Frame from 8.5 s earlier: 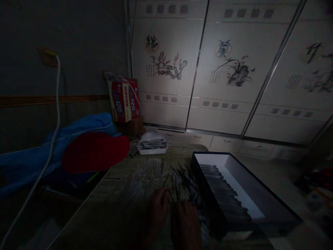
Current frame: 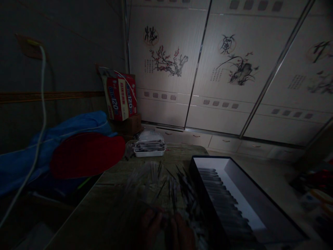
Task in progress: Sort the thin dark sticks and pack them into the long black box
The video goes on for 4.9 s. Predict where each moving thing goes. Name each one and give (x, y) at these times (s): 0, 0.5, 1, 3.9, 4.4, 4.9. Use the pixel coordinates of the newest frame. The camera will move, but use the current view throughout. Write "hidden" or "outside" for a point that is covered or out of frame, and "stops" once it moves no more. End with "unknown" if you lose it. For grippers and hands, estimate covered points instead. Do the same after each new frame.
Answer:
dark pen with translucent barrel: (164, 215) (164, 215) (164, 214) hidden (223, 196) (231, 218)

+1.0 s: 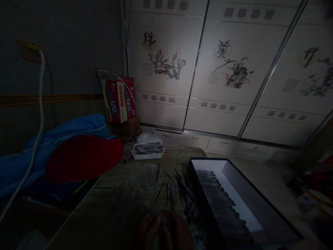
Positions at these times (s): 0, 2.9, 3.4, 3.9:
dark pen with translucent barrel: (162, 217) hidden (220, 198) (229, 220)

